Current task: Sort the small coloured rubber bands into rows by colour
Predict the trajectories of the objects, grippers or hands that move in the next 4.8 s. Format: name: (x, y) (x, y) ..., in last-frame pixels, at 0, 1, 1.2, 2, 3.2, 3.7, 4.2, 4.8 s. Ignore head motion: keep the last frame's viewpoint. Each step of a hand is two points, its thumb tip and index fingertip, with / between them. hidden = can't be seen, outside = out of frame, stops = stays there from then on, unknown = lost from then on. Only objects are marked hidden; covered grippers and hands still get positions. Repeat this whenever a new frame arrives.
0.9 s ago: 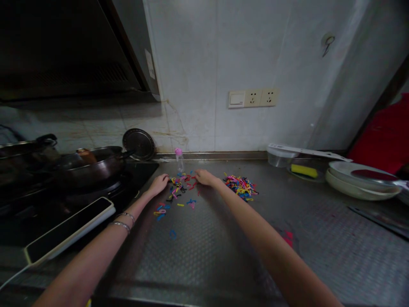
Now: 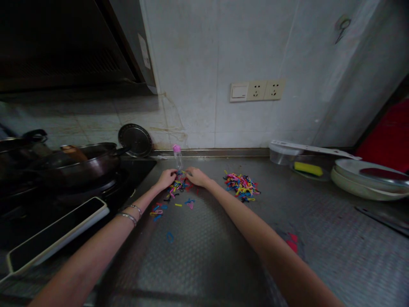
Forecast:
smaller bunch of coloured rubber bands: (177, 187) (177, 189) (177, 190) (170, 198) (173, 200) (167, 200) (165, 205) (176, 205)
left hand: (175, 175)/(179, 172) (166, 177)/(172, 175) (166, 178)/(170, 176) (159, 175)/(167, 180) (160, 187)/(165, 183) (147, 186)/(146, 176) (143, 188)/(141, 178) (159, 197)/(157, 197)
right hand: (185, 174)/(184, 174) (194, 173)/(190, 176) (195, 173)/(192, 178) (180, 179)/(181, 185) (176, 190)/(173, 188) (156, 215)/(164, 189) (160, 205)/(165, 199) (192, 176)/(192, 180)

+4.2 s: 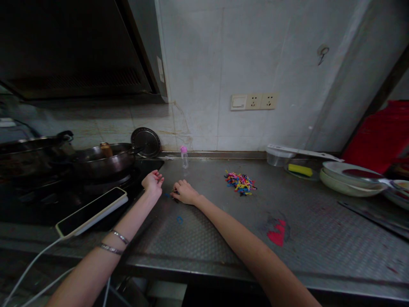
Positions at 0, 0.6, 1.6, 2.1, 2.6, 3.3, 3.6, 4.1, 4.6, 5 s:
smaller bunch of coloured rubber bands: (175, 195) (184, 195) (184, 196) (184, 196) (184, 196) (182, 196) (179, 198) (181, 198) (181, 191) (175, 201)
left hand: (159, 179)/(157, 171) (171, 188)/(169, 188) (199, 193)/(195, 193) (212, 168)/(211, 171) (214, 167)/(214, 169) (178, 194)/(179, 193) (178, 195)/(178, 196) (174, 199)/(177, 195) (179, 187)/(179, 189) (177, 171)/(178, 171)
right hand: (171, 195)/(175, 191) (198, 171)/(198, 175) (235, 169)/(238, 171) (241, 166)/(243, 170) (231, 177)/(230, 179) (176, 221)/(167, 216) (187, 204)/(177, 199) (196, 188)/(195, 182) (178, 204)/(178, 187) (177, 202)/(174, 202)

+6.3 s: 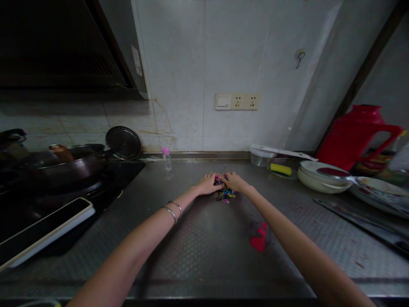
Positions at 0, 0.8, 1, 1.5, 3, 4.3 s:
left hand: (223, 186)/(217, 177) (197, 170)/(197, 172) (194, 172)/(193, 170) (199, 170)/(198, 175) (204, 177)/(206, 174) (226, 185)/(227, 186)
right hand: (222, 181)/(222, 179) (224, 167)/(230, 172) (228, 170)/(230, 168) (225, 164)/(227, 171) (228, 176)/(226, 174) (229, 185)/(226, 184)

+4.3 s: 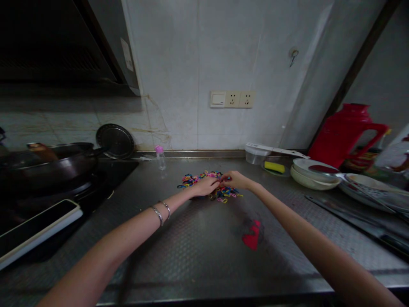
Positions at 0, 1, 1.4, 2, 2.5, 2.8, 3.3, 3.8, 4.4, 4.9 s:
small clear bottle with pink cap: (160, 158) (160, 158) (159, 157) (160, 156) (186, 151) (215, 154) (227, 156) stops
left hand: (220, 183)/(222, 184) (154, 162)/(153, 156) (164, 162)/(152, 156) (166, 159)/(160, 157) (192, 153)/(190, 153) (221, 158)/(218, 157) (233, 161)/(229, 159) (231, 163)/(228, 162) (231, 164)/(228, 162) (230, 167)/(226, 161)
right hand: (223, 184)/(220, 183) (211, 172)/(210, 172) (225, 176)/(223, 176) (234, 171)/(231, 171) (238, 171)/(234, 171) (240, 172)/(236, 171) (240, 172)/(236, 172) stops

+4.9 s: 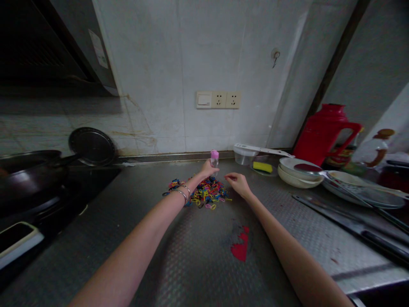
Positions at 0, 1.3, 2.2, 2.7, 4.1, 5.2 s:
pink rubber band: hidden hidden hidden (172, 211) (175, 223) (175, 223)
yellow rubber band: hidden hidden hidden (210, 203) (194, 222) (194, 222)
left hand: (219, 170)/(215, 164) (167, 197)/(171, 196) (169, 203)/(171, 205) (169, 215)/(172, 217) (170, 211)/(174, 210) (166, 205)/(168, 206)
right hand: (228, 178)/(224, 178) (229, 185)/(225, 184) (217, 191)/(211, 190) (218, 205)/(211, 207) (210, 205)/(202, 202) (202, 207)/(200, 209)

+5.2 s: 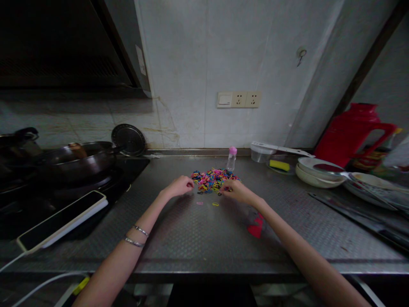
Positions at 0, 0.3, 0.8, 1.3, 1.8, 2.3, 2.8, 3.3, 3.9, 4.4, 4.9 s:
black rubber band: hidden hidden (216, 191) (228, 198) (240, 202) (227, 203) stops
pink rubber band: hidden (191, 182) (196, 190) (199, 192) (203, 199) stops
left hand: (192, 189)/(194, 190) (191, 182)/(193, 184) (195, 192)/(200, 191) (197, 192)/(200, 193) (199, 191)/(199, 193) (222, 202)/(223, 204) (212, 191)/(214, 193) (191, 185)/(193, 187) (198, 194)/(200, 195) (201, 200)/(204, 201) (192, 186)/(191, 187)
right hand: (223, 192)/(221, 194) (206, 197)/(203, 200) (219, 192)/(215, 194) (233, 199)/(229, 201) (243, 203)/(240, 205) (242, 199)/(236, 200) (234, 194)/(228, 194) (224, 192)/(222, 193) (234, 197)/(231, 200) (237, 197)/(233, 201) (243, 195)/(238, 195)

